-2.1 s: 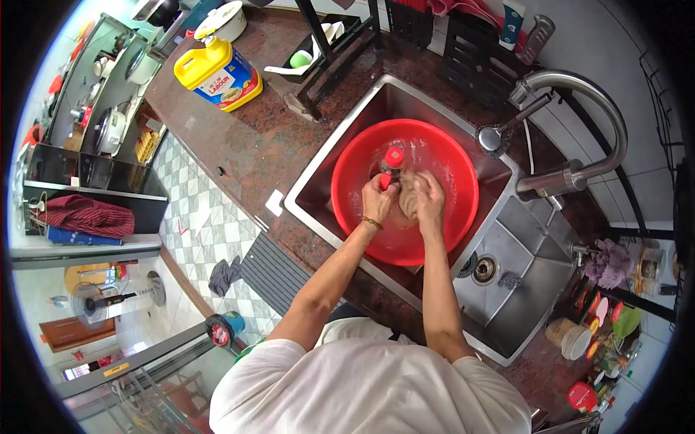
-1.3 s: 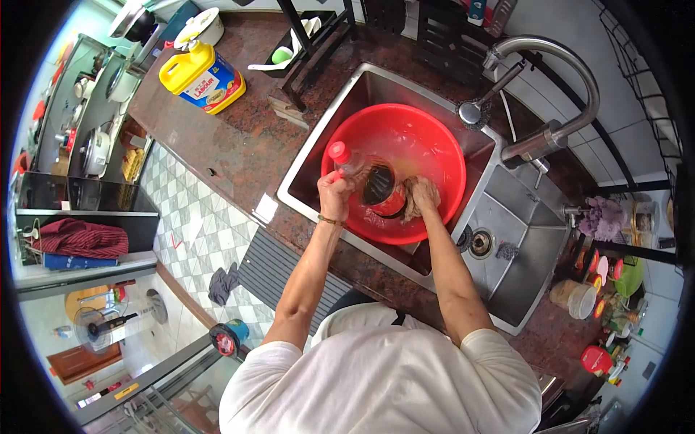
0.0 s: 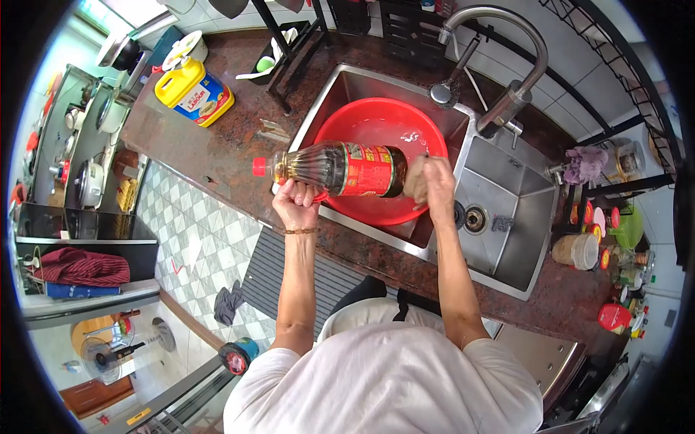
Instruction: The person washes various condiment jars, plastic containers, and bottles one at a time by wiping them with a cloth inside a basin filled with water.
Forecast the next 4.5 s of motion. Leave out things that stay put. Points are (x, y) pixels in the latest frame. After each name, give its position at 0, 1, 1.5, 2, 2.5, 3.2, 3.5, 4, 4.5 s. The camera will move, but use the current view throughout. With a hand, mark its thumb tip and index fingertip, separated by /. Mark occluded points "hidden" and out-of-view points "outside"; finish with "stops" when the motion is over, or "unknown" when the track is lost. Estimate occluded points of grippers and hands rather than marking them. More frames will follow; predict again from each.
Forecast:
large soy sauce bottle with red cap: (339, 169) (379, 156) (546, 279) (613, 289) (627, 257) (624, 247) stops
brown dishcloth: (416, 181) (408, 195) stops
red spray bottle with white trigger: (616, 318) (616, 318) (616, 318) (616, 318) (617, 315) (610, 339) stops
glass oil dispenser with white lid and handle: hidden (629, 280) (629, 280) (629, 280) (629, 280) (629, 280) (627, 281) (596, 312) (578, 313)
left hand: (289, 180)/(289, 195) (369, 159)/(367, 149) (560, 291)/(556, 289) (623, 301)/(618, 301) (639, 267)/(635, 268) (598, 325)/(606, 320) (590, 317)/(596, 311) (589, 327)/(602, 296) (585, 334)/(588, 302)
right hand: (421, 163)/(418, 165) (428, 174)/(434, 163) (571, 285)/(570, 283) (592, 335)/(593, 334) (614, 315)/(619, 322) (636, 288)/(648, 282) (632, 284)/(639, 275) (611, 310)/(615, 303) (615, 354)/(616, 364)

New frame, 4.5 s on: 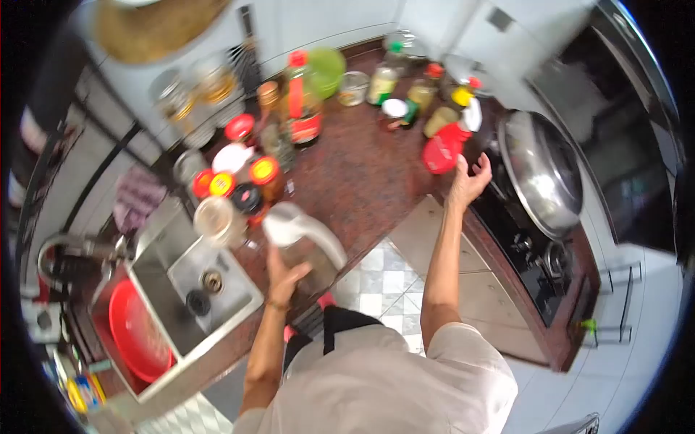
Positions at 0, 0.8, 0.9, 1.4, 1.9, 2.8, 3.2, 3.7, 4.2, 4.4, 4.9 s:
brown dishcloth: (159, 346) (159, 346) (159, 346) (159, 346) (159, 346) (159, 346) (175, 329) (110, 324) (138, 310) (162, 320) (150, 306)
red spray bottle with white trigger: (447, 145) (409, 180) (386, 204) (228, 329) (193, 338) (288, 247) stops
glass oil dispenser with white lid and handle: (301, 247) (227, 311) (221, 314) (188, 329) (166, 320) (134, 364) (127, 354) (142, 338) (137, 332) (140, 331) (145, 326)
left hand: (310, 266)/(288, 230) (210, 332)/(221, 292) (202, 335)/(212, 296) (186, 348)/(163, 314) (168, 338)/(143, 312) (128, 367)/(121, 362) (122, 357)/(113, 354) (137, 339)/(123, 328) (123, 333)/(123, 325) (125, 327)/(128, 324) (128, 323)/(131, 316)
right hand: (459, 156)/(481, 155) (406, 145)/(411, 122) (384, 175)/(387, 145) (210, 343)/(194, 314) (171, 350)/(169, 334) (180, 297)/(177, 286) (170, 336)/(163, 331) (111, 336)/(102, 329) (129, 310)/(127, 309) (151, 324)/(146, 318) (137, 309)/(138, 304)

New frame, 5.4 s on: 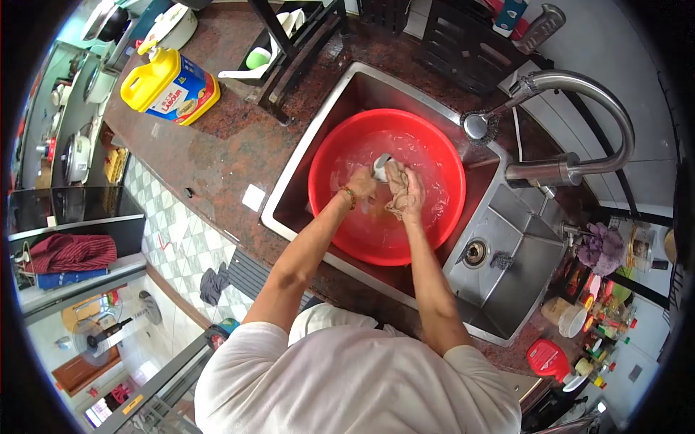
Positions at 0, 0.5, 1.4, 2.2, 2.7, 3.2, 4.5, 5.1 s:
brown dishcloth: (397, 187) (391, 186) hidden (381, 182) (405, 189) (386, 201) (402, 209) (415, 192)
glass oil dispenser with white lid and handle: (381, 184) (376, 180) (392, 209) (375, 182) (384, 190) (387, 193) (380, 186) (377, 186)
left hand: (378, 187)/(376, 177) (357, 175)/(365, 159) (382, 197)/(383, 195) (371, 182)/(371, 170) (378, 194)/(377, 183) (351, 175)/(368, 175) (369, 178)/(372, 181) (352, 169)/(352, 185)
right hand: (398, 177)/(403, 168) (387, 181)/(391, 169) (387, 200)/(377, 195) (380, 188)/(383, 187) (396, 192)/(399, 184) (373, 212)/(375, 206) (404, 192)/(401, 190) (414, 179)/(415, 184)

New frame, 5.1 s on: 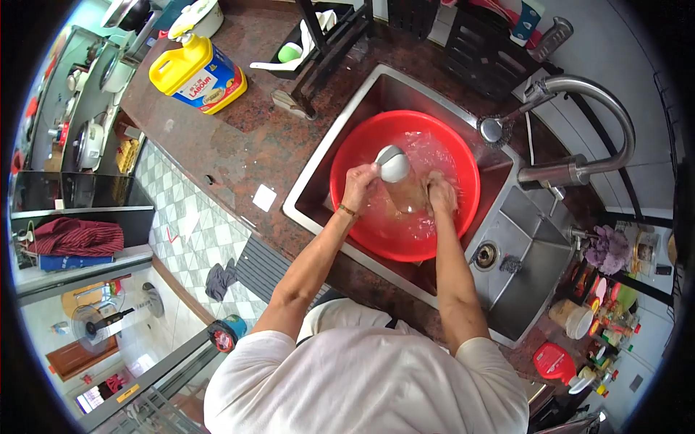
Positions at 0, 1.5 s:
brown dishcloth: (432, 191) (419, 218)
glass oil dispenser with white lid and handle: (400, 180) (387, 166)
left hand: (376, 163)/(376, 178) (361, 152)/(371, 161)
right hand: (432, 178)/(432, 183) (451, 192)/(453, 189)

